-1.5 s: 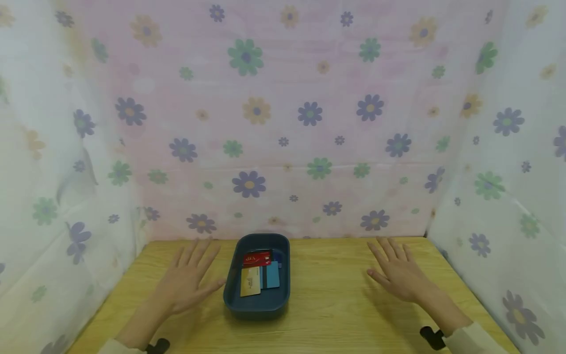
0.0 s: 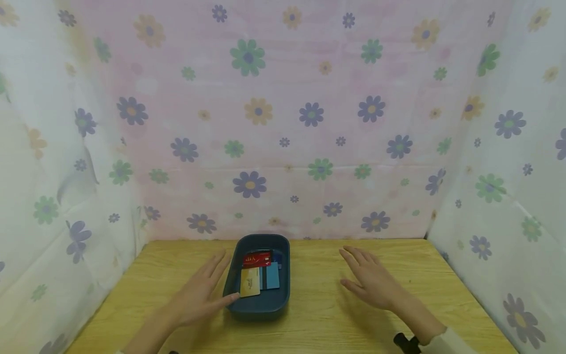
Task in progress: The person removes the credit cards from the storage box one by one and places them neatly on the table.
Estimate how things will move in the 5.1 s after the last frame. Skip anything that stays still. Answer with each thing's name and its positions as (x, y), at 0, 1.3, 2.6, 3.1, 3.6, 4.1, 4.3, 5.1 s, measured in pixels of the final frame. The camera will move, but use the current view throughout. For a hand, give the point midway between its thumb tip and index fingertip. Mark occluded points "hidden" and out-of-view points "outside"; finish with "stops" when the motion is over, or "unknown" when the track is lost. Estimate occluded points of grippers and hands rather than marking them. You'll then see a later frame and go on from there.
right hand: (333, 263) (299, 272) (274, 266) (264, 270) (257, 265) (257, 258) stops

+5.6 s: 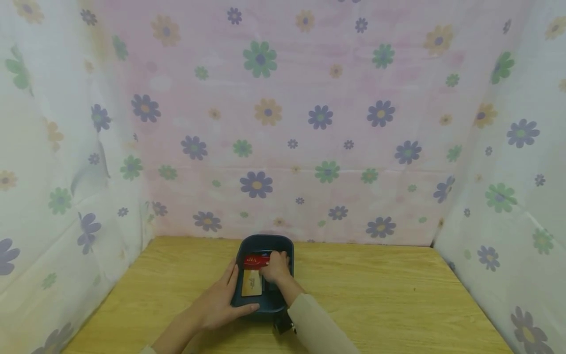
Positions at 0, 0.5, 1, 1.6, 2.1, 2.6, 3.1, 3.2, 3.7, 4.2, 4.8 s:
red VIP card: (258, 262) (258, 262) (258, 262) (258, 262) (259, 260) (259, 260) (258, 256) (259, 255) (264, 254) (275, 256) (280, 255)
right hand: (259, 266) (261, 263) (263, 261) (262, 256) (261, 256) (260, 254) (261, 249) (262, 249) (267, 250) (279, 251) (284, 250)

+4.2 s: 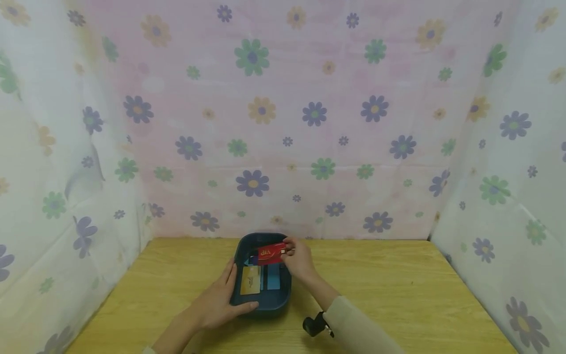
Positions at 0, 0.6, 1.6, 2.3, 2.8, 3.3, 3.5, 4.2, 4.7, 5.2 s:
red VIP card: (272, 254) (276, 253) (294, 249) (308, 250) (310, 256) (307, 260) stops
right hand: (276, 249) (282, 248) (301, 246) (313, 247) (316, 253) (311, 255) stops

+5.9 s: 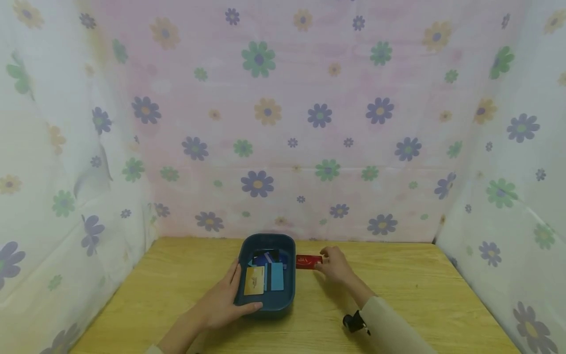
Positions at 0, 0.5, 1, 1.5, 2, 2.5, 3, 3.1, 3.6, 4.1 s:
right hand: (312, 259) (310, 264) (304, 265) (295, 264) (284, 263) (272, 264) (257, 269) (255, 269) (252, 270) (251, 276)

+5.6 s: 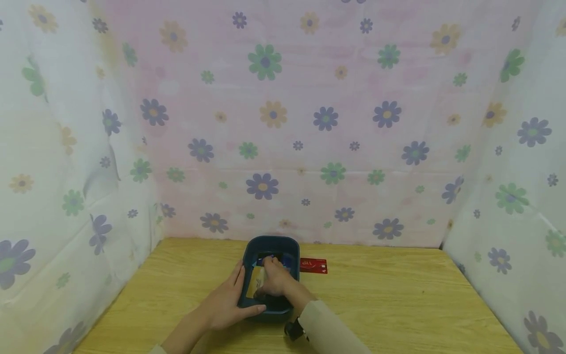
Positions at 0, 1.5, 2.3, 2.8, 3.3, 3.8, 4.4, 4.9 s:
gold VIP card: (256, 281) (264, 292) (274, 280) (286, 273) (295, 272) (305, 270) (322, 269) (337, 269)
right hand: (252, 280) (260, 278) (274, 267) (286, 261) (296, 262) (306, 260) (324, 259) (339, 261)

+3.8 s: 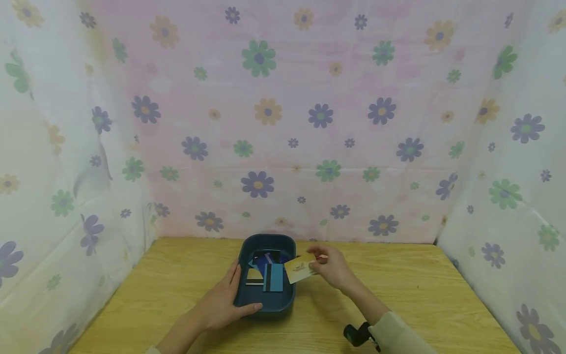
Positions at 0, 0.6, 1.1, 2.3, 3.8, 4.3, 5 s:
gold VIP card: (301, 268) (317, 266) (333, 267) stops
right hand: (302, 258) (320, 257) (335, 258) stops

